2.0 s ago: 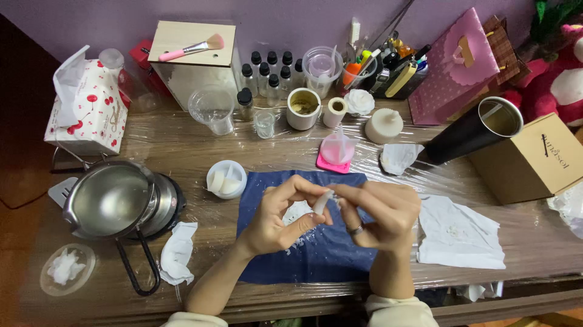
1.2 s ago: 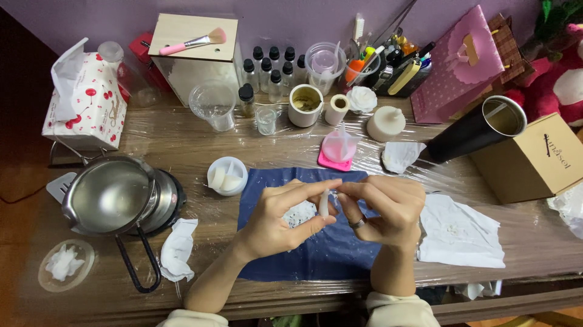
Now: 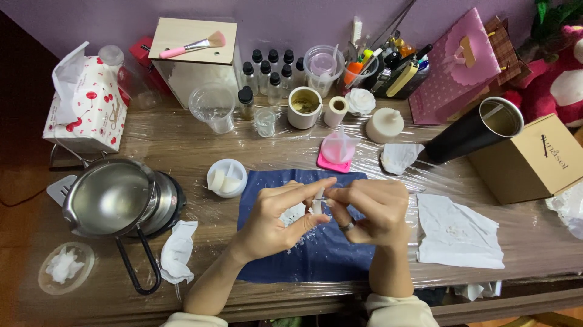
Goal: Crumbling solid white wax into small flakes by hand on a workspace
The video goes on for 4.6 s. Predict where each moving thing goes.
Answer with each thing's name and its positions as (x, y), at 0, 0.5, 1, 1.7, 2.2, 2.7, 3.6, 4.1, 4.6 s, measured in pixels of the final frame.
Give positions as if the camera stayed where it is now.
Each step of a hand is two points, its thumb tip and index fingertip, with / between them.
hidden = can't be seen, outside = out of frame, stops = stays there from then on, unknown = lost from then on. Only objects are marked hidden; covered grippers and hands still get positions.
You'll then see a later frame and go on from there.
thin metal carving tool: (323, 199) (318, 205) (330, 198) (322, 202) (318, 207) (335, 192) (316, 206) (326, 194) (316, 208)
left hand: (326, 216)/(332, 182) (323, 209)/(330, 178) (329, 218)/(338, 185) (323, 217)/(326, 183) (320, 210)/(325, 180) (328, 215)/(338, 184) (316, 210)/(321, 182) (317, 212)/(325, 187) (311, 207)/(318, 184)
right hand: (328, 197)/(328, 201) (327, 204)/(321, 208) (338, 201)/(329, 200) (330, 200)/(320, 201) (330, 202)/(320, 207) (339, 189)/(338, 189) (323, 201)/(324, 205) (330, 190)/(330, 192) (321, 206)/(323, 209)

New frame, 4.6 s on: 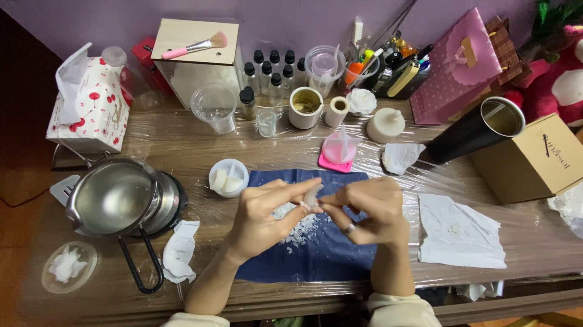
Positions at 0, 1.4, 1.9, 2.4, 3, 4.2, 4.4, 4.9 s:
small curved white wax piece: (311, 195) (308, 177) (326, 194) (321, 195) (325, 204) (317, 199) (316, 202) (319, 196)
thin metal carving tool: (316, 205) (327, 196) (327, 194) (327, 193) (330, 193) (323, 204) (319, 213) (322, 204)
left hand: (312, 204)/(319, 181) (307, 186)/(324, 172) (326, 205)/(336, 183) (321, 207)/(327, 185) (322, 214)/(332, 185) (321, 213)/(327, 179) (319, 216)/(323, 182) (319, 210)/(326, 181)
right hand: (321, 203)/(324, 206) (331, 194)/(334, 194) (343, 191)/(339, 195) (333, 192)/(331, 198) (339, 192)/(335, 192) (325, 201)/(327, 205) (322, 211)/(323, 215) (324, 203)/(327, 206)

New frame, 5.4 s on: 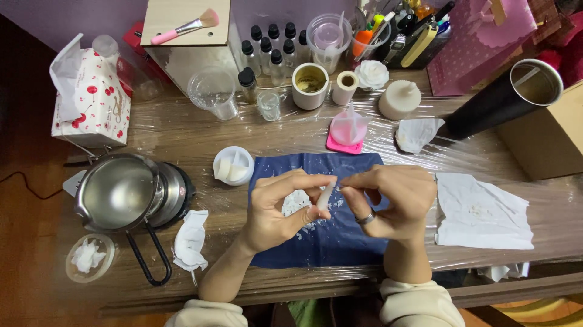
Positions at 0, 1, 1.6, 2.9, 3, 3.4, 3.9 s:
thin metal carving tool: (339, 185) (338, 186) (325, 200) (327, 208) (331, 216) (337, 190) (336, 215)
right hand: (342, 186)/(345, 189) (339, 185)/(341, 184) (325, 199)/(325, 200) (328, 205)/(330, 212) (329, 211)/(332, 216) (341, 189)/(341, 190) (336, 212)/(337, 215)

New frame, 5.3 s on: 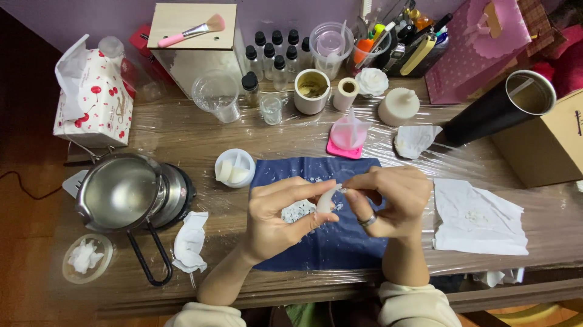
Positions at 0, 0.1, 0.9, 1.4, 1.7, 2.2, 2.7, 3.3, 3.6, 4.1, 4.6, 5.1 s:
small curved white wax piece: (326, 200) (323, 197) (323, 193) (327, 197) (325, 192) (329, 187) (332, 197) (330, 189) (321, 183) stops
thin metal carving tool: (343, 190) (332, 197) (335, 182) (336, 205) (341, 187) (346, 179) (345, 185) (346, 182) (329, 194) (333, 189) (347, 190) (332, 194)
left hand: (336, 214)/(335, 184) (333, 210)/(329, 182) (328, 200)/(325, 186) (332, 208)/(328, 191) (331, 203)/(330, 181) (333, 202)/(334, 171) (340, 217)/(338, 181) (337, 207)/(335, 179) (330, 199)/(329, 173) (329, 199)/(330, 176) (327, 195)/(330, 180) (313, 186)/(327, 178)
right hand: (345, 191)/(343, 193) (334, 196)/(335, 198) (339, 181)/(336, 187) (339, 201)/(337, 207) (344, 188)/(335, 188) (350, 179)/(343, 179) (343, 184)/(342, 185) (348, 181)/(344, 185) (331, 191)/(329, 193) (337, 185)/(334, 189) (346, 190)/(358, 197) (335, 195)/(324, 173)

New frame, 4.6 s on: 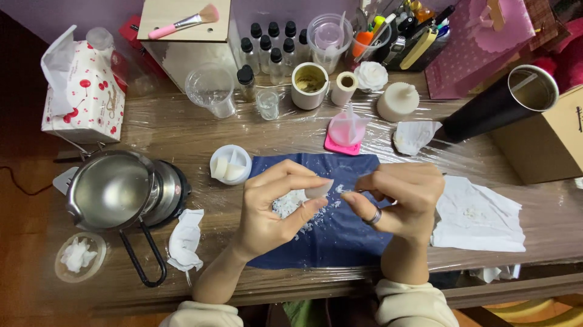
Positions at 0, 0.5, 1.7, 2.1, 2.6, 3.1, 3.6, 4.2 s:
small curved white wax piece: (319, 189) (318, 187) (305, 178) (317, 181) (307, 170) (300, 161) (299, 194) (274, 213)
thin metal carving tool: (346, 191) (331, 195) (343, 184) (335, 181) (329, 177) (324, 175) (332, 177) hidden
left hand: (325, 196)/(328, 181) (311, 188)/(326, 179) (319, 182)/(310, 152) (308, 178)/(322, 153) (323, 179)/(324, 156) (315, 170)/(308, 162) (322, 172)/(323, 174) (298, 193)/(325, 163)
right hand: (345, 191)/(357, 198) (334, 196)/(322, 173) (343, 189)/(344, 191) (306, 193)/(320, 187) (336, 184)/(333, 196) (324, 180)/(330, 179) (325, 187)/(334, 185) (338, 167)/(342, 166)

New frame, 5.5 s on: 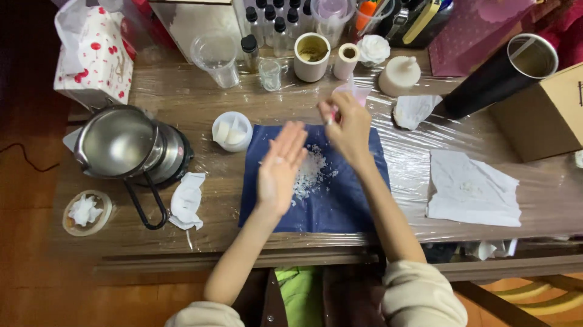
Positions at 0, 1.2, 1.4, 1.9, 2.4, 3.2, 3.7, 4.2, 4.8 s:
small curved white wax piece: (278, 161) hidden hidden (348, 174) stops
left hand: (272, 138)/(291, 120) (316, 168)/(328, 162) (314, 167)/(311, 152) (336, 159)/(331, 109) (337, 195)/(349, 145) (292, 126)/(299, 127) (291, 130)/(344, 124) (319, 179)/(361, 146) (306, 152)/(294, 162)
right hand: (320, 103)/(323, 106) (349, 170)/(349, 166) (348, 171)/(359, 160) (334, 136)/(302, 142) (337, 135)/(316, 118) (320, 197)/(313, 177) (412, 182)/(366, 170) (359, 115)/(346, 99) (342, 185)/(359, 180)

